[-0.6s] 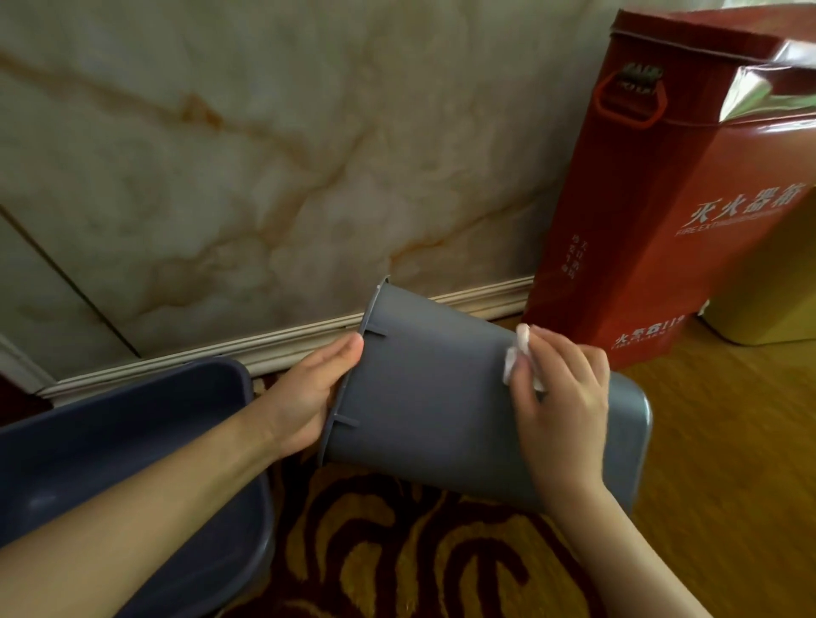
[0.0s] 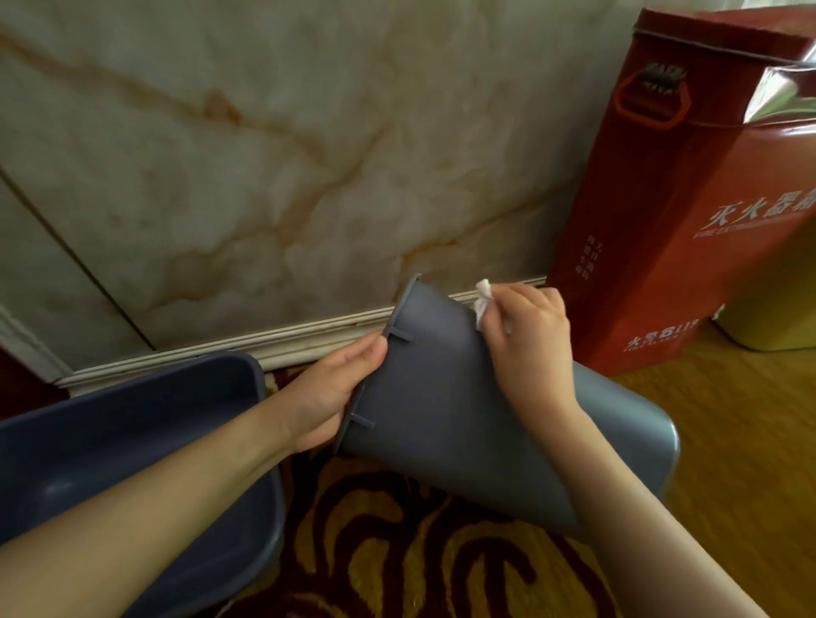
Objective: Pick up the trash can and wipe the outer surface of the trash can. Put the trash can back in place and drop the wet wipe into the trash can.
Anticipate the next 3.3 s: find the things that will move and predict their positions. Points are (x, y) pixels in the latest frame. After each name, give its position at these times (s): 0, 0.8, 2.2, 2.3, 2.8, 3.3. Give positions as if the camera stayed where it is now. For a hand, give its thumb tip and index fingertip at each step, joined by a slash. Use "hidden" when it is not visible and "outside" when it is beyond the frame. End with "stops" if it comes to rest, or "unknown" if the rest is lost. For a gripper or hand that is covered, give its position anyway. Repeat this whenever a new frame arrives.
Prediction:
gray plastic trash can: (497, 414) (486, 425) (474, 414) (476, 417) (435, 332) (378, 307)
crumpled white wet wipe: (483, 303) (437, 350) (532, 529) (580, 554) (596, 444) (457, 265)
left hand: (388, 342)/(421, 334) (384, 304)/(407, 335) (404, 330)/(420, 341) (419, 335)/(422, 342) (393, 318)/(395, 310) (343, 355)/(340, 355)
right hand: (492, 296)/(484, 288) (441, 353)/(442, 346) (523, 543)/(537, 531) (565, 574)/(582, 556) (588, 463)/(575, 441) (458, 268)/(456, 259)

